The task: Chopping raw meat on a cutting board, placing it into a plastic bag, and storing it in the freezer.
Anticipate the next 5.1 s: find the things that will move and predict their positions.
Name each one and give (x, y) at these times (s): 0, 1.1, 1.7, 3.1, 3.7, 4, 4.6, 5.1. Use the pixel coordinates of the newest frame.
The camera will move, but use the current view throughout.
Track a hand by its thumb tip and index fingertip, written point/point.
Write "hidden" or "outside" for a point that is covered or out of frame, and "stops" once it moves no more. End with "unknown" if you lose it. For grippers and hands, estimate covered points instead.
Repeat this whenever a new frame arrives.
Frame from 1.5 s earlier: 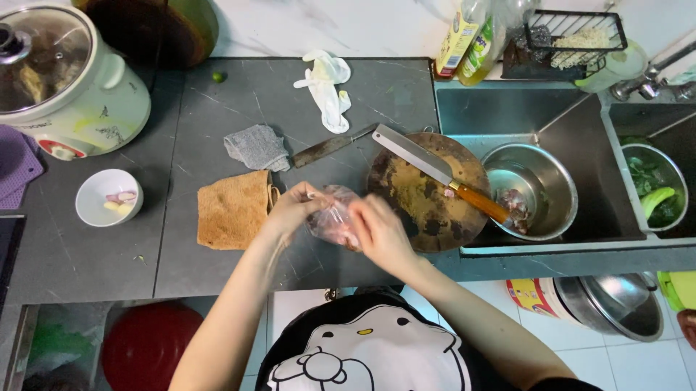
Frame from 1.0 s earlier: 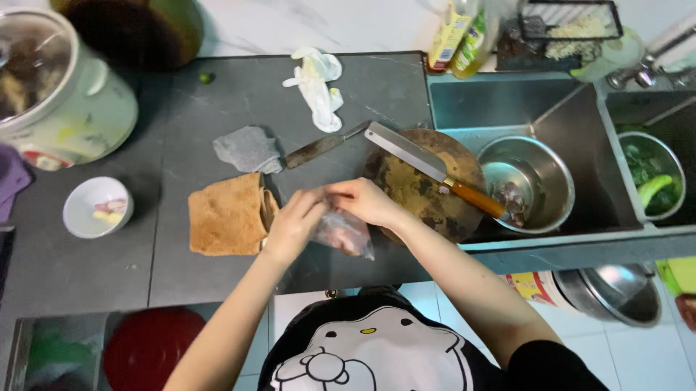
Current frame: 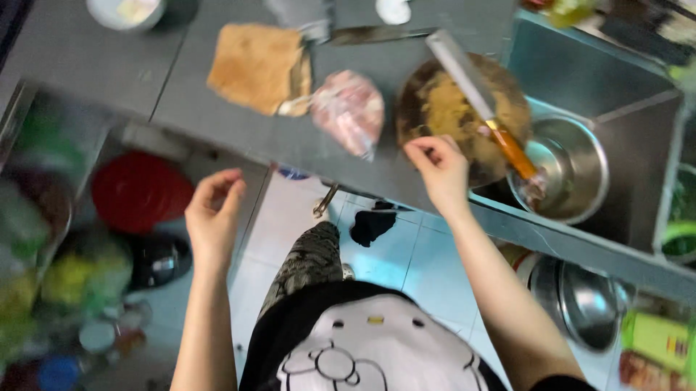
translucent outer plastic bag: hidden hidden hidden hidden hidden hidden (244, 183) (181, 195)
blue plastic bag: (291, 173) (291, 173) (291, 173) (291, 173) (253, 129) (260, 142) stops
left hand: (244, 186)/(240, 176) (195, 299)/(198, 289) (235, 249)/(240, 243) (272, 224)/(270, 218) (280, 231)/(277, 223) (281, 226)/(278, 220) (245, 241)/(258, 235) (150, 211)/(140, 201)
right hand: (407, 151)/(409, 145) (255, 216)/(259, 214) (265, 159)/(272, 163) (261, 142)/(263, 130) (268, 134)/(273, 125) (274, 147)/(278, 152) (260, 178)/(258, 173) (233, 182)/(234, 182)

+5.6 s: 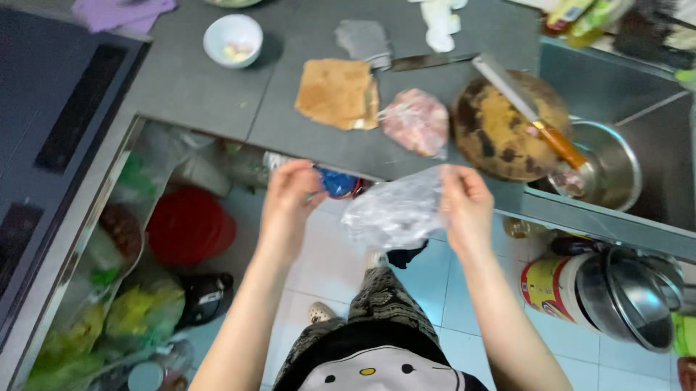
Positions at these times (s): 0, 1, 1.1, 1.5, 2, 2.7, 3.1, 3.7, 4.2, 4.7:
small bag of raw meat: (415, 123) (423, 114) (448, 95) (405, 119) (407, 118) (410, 65) (403, 89) (392, 124) (426, 143) (427, 339)
translucent outer plastic bag: (398, 209) (389, 106) (382, 93) (404, 109) (404, 106) (415, 50) (415, 117) (398, 110) (420, 125) (441, 354)
left hand: (314, 176)/(309, 161) (360, 137)/(351, 87) (362, 135)/(350, 89) (371, 141)/(369, 83) (377, 131)/(374, 128) (383, 68)/(381, 54) (423, 116)/(424, 97) (403, 107)/(390, 104) (427, 104)/(421, 104) outside/(456, 380)
right hand: (448, 168)/(447, 168) (413, 123)/(417, 96) (448, 83)/(441, 75) (412, 99)/(400, 103) (409, 92)/(414, 112) (470, 49)/(468, 43) (421, 87)/(414, 77) (411, 113)/(411, 107) (410, 117)/(401, 109) (436, 279)/(452, 283)

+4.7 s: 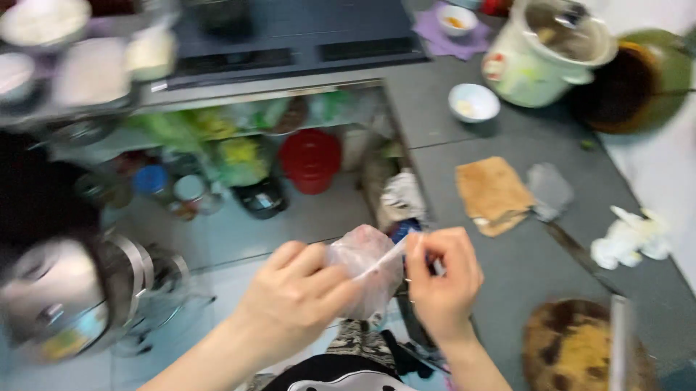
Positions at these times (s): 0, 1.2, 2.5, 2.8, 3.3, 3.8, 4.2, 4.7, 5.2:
small bag of raw meat: (364, 266) outside outside outside outside outside outside outside outside
translucent outer plastic bag: (364, 269) outside outside outside outside outside outside outside outside
dark freezer door: hidden hidden outside outside (114, 217) stops
left hand: (345, 298)/(356, 283) outside outside outside outside outside outside outside outside
right hand: (414, 241)/(421, 250) outside outside outside outside outside outside outside/(1, 29) outside

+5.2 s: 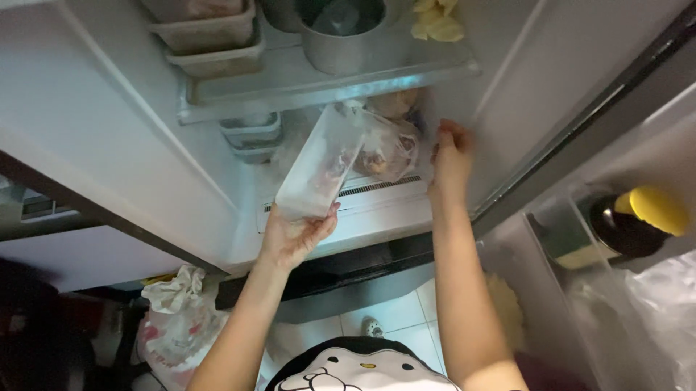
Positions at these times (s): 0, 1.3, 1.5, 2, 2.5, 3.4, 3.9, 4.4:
dark freezer door: (609, 261) (609, 261) (609, 261) (609, 261) outside outside outside hidden
clear rectangular plastic container: (321, 163) (299, 222) (299, 222) (299, 222) (299, 222) hidden hidden hidden
small whitish bag of frozen food: (287, 159) (330, 217) (369, 218) (402, 191) (378, 187) hidden hidden hidden
left hand: (281, 189)/(332, 202) (349, 234)/(311, 233) (383, 242)/(353, 222) (389, 209)/(388, 216) (377, 313)/(385, 291) (295, 363)/(260, 338) (368, 324)/(380, 304) outside
right hand: (444, 131)/(442, 123) (435, 263)/(425, 258) (452, 293)/(440, 285) (505, 387)/(497, 369) outside outside outside unknown

